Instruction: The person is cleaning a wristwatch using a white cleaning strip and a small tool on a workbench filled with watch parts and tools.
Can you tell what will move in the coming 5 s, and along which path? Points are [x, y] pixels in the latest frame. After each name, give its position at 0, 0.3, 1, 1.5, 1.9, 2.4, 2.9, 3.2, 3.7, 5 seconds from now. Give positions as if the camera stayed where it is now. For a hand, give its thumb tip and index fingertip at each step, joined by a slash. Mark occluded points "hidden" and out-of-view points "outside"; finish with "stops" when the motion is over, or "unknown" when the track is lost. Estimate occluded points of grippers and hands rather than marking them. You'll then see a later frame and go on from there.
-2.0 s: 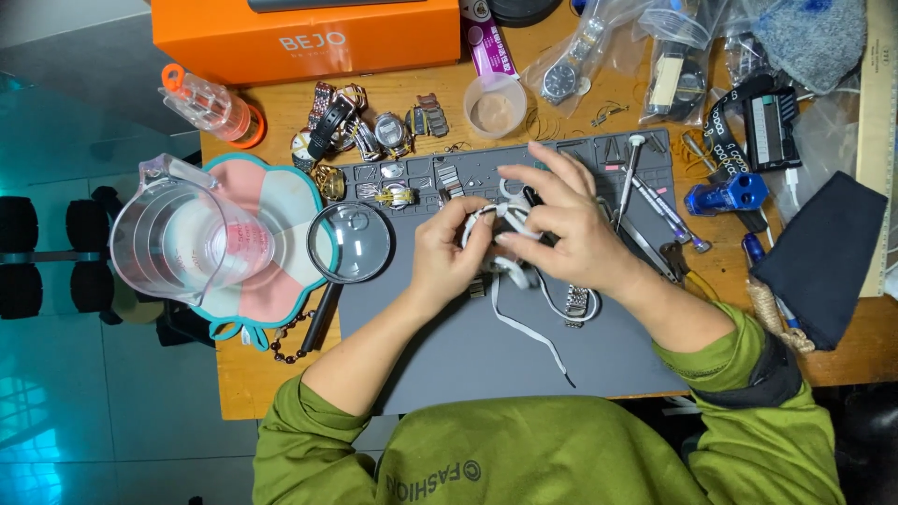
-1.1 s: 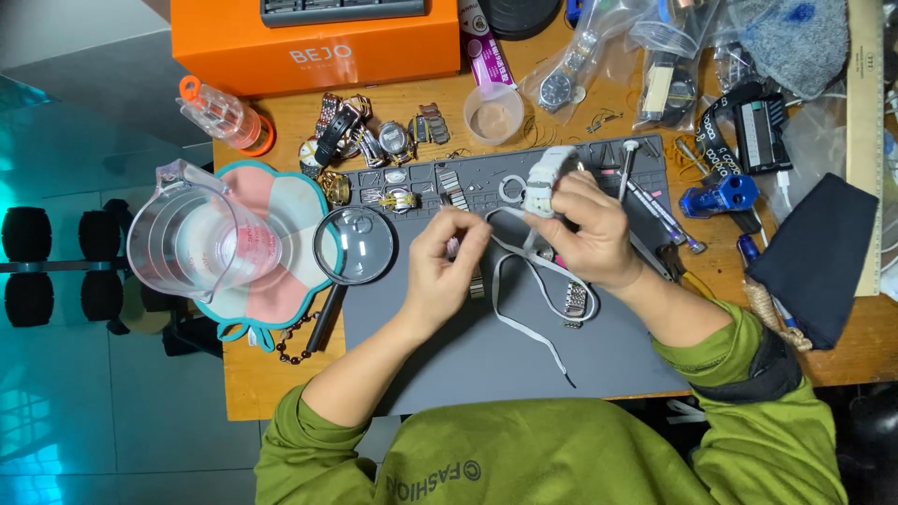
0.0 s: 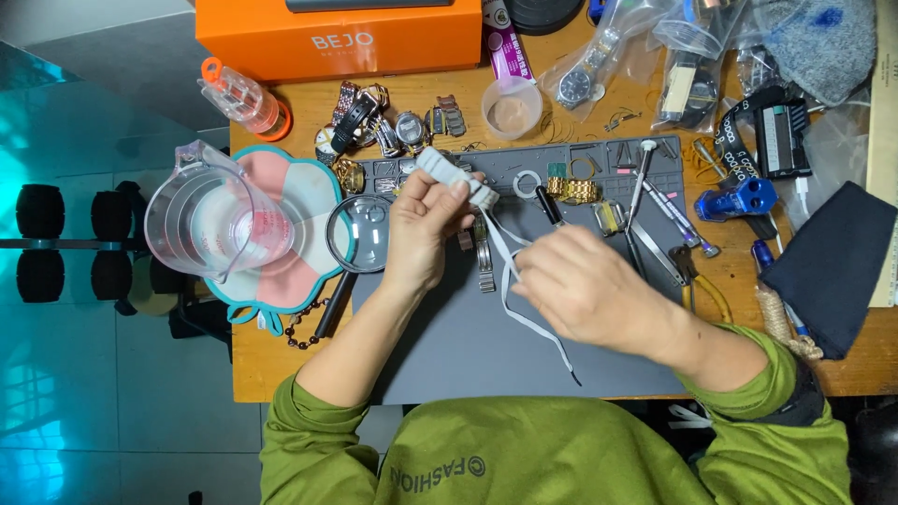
white-banded wristwatch: [456, 180] [471, 181] [506, 216] [463, 191] [460, 183] [500, 207] [503, 217] [508, 217] [448, 178] [464, 183]
white shoelace cleaning strip: [505, 264] [524, 253] [547, 284] [509, 268] [524, 255] [515, 293] [513, 293] [515, 291] [516, 264] [536, 252]
left hand: [465, 185]/[458, 173] [473, 189]/[472, 176] [497, 223]/[513, 210] [470, 192]/[471, 177] [452, 180]/[462, 168] [498, 219]/[509, 212] [511, 234]/[519, 227] [515, 232]/[525, 231] [458, 179]/[464, 174] [473, 192]/[476, 179]
right hand: [519, 284]/[524, 282] [495, 329]/[522, 312] [526, 243]/[520, 239] [512, 278]/[513, 272] [499, 328]/[488, 320] [525, 257]/[510, 229] [521, 264]/[513, 257] [520, 259]/[514, 250] [538, 288]/[529, 270] [550, 267]/[556, 276]

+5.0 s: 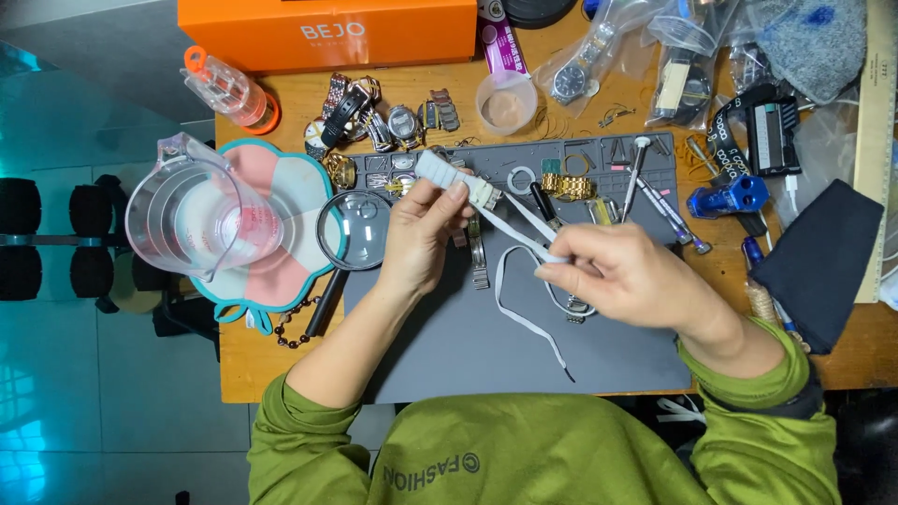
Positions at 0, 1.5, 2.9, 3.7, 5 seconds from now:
white-banded wristwatch: [457, 180] [507, 224] [492, 203] [503, 239] [394, 156]
white shoelace cleaning strip: [530, 250] [502, 294] [501, 303] [511, 306] [508, 278]
left hand: [466, 189]/[469, 175] [511, 237]/[525, 220] [499, 218]/[507, 214] [504, 231]/[529, 229] [413, 161]/[417, 164]
right hand: [545, 266]/[551, 274] [529, 268]/[496, 212] [511, 244]/[506, 222] [540, 267]/[523, 273] [556, 363]/[585, 362]

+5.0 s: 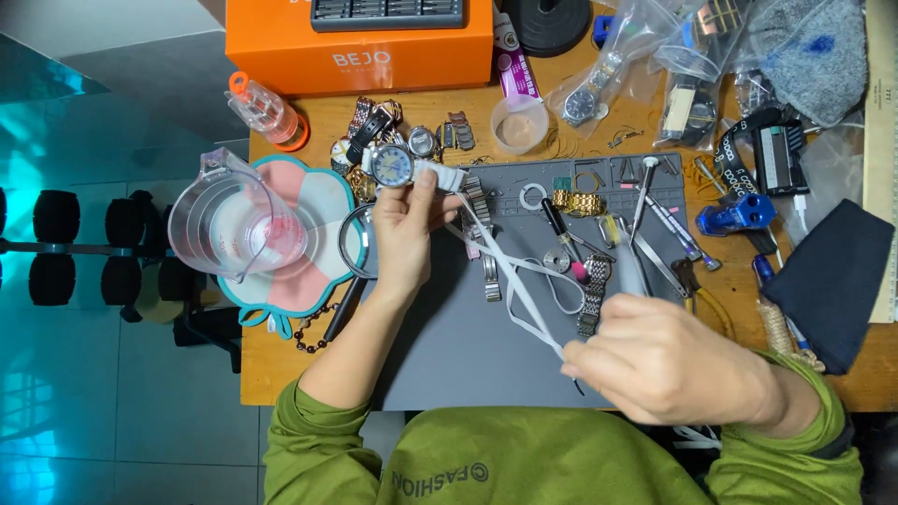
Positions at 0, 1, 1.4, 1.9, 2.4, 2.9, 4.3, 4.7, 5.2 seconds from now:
white-banded wristwatch: [413, 171] [513, 231] [518, 226] [446, 176] [471, 179] [467, 179] [437, 161] [485, 197] [487, 210]
white shoelace cleaning strip: [516, 285] [514, 313] [521, 311] [538, 258] [599, 240] [500, 313] [585, 276] [534, 320] [543, 349]
left hand: [430, 176]/[433, 178] [519, 256]/[531, 257] [519, 251]/[532, 243] [462, 191]/[475, 201] [479, 204]/[492, 198] [470, 200]/[481, 203] [430, 174]/[447, 169] [472, 214]/[482, 215] [483, 226]/[498, 221]
right hand: [560, 365]/[588, 365] [540, 283]/[523, 271] [549, 261]/[522, 254] [584, 318]/[543, 298] [816, 307]/[761, 307] [565, 301]/[547, 283] [852, 449]/[806, 457] [661, 315]/[624, 282] [507, 285]/[474, 246]

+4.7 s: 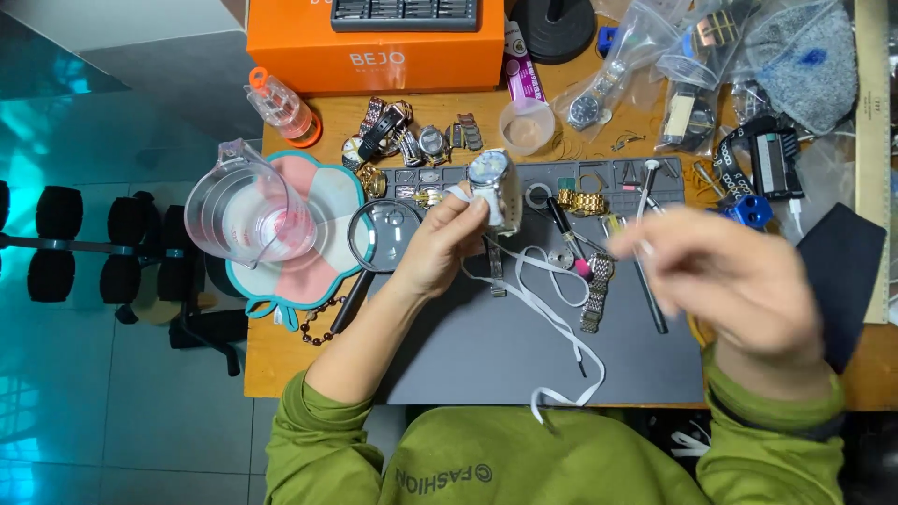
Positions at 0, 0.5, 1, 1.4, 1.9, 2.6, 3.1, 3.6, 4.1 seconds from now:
white-banded wristwatch: [494, 187] [497, 197] [513, 182] [487, 100] [540, 137] [530, 144] [459, 111] [495, 109] [518, 121]
white shoelace cleaning strip: [540, 306] [549, 333] [559, 261] [581, 292] [567, 292] [561, 223] [621, 219] [581, 273] [580, 270]
left hand: [482, 203]/[490, 204] [492, 213]/[508, 208] [516, 210]/[517, 231] [466, 98]/[475, 117] [524, 153]/[543, 158] [521, 150]/[527, 152] [480, 111]/[490, 118] [501, 122]/[511, 118] [517, 146]/[530, 137]
right hand: [666, 288]/[631, 257] [515, 270]/[484, 233] [664, 260]/[610, 214] [810, 408]/[741, 413] [589, 196]/[569, 154] [697, 119]/[647, 45] outside outside [542, 212]/[507, 146]

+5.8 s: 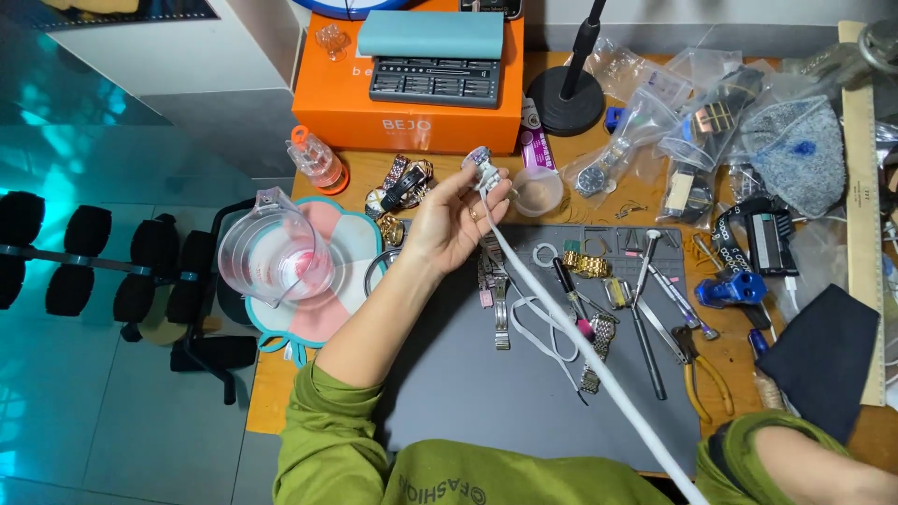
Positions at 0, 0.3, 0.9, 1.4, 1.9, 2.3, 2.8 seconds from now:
white-banded wristwatch: [484, 171] [521, 201] [572, 246] [568, 246] [562, 236] [557, 257] [563, 245]
white shoelace cleaning strip: [561, 320] [520, 329] [524, 337] [524, 337] stops
left hand: [473, 165]/[489, 175] [512, 191]/[506, 202] [537, 260]/[563, 246] [551, 244]/[555, 234] [548, 251]/[547, 236] [548, 258]/[556, 250] [549, 265]/[548, 244]

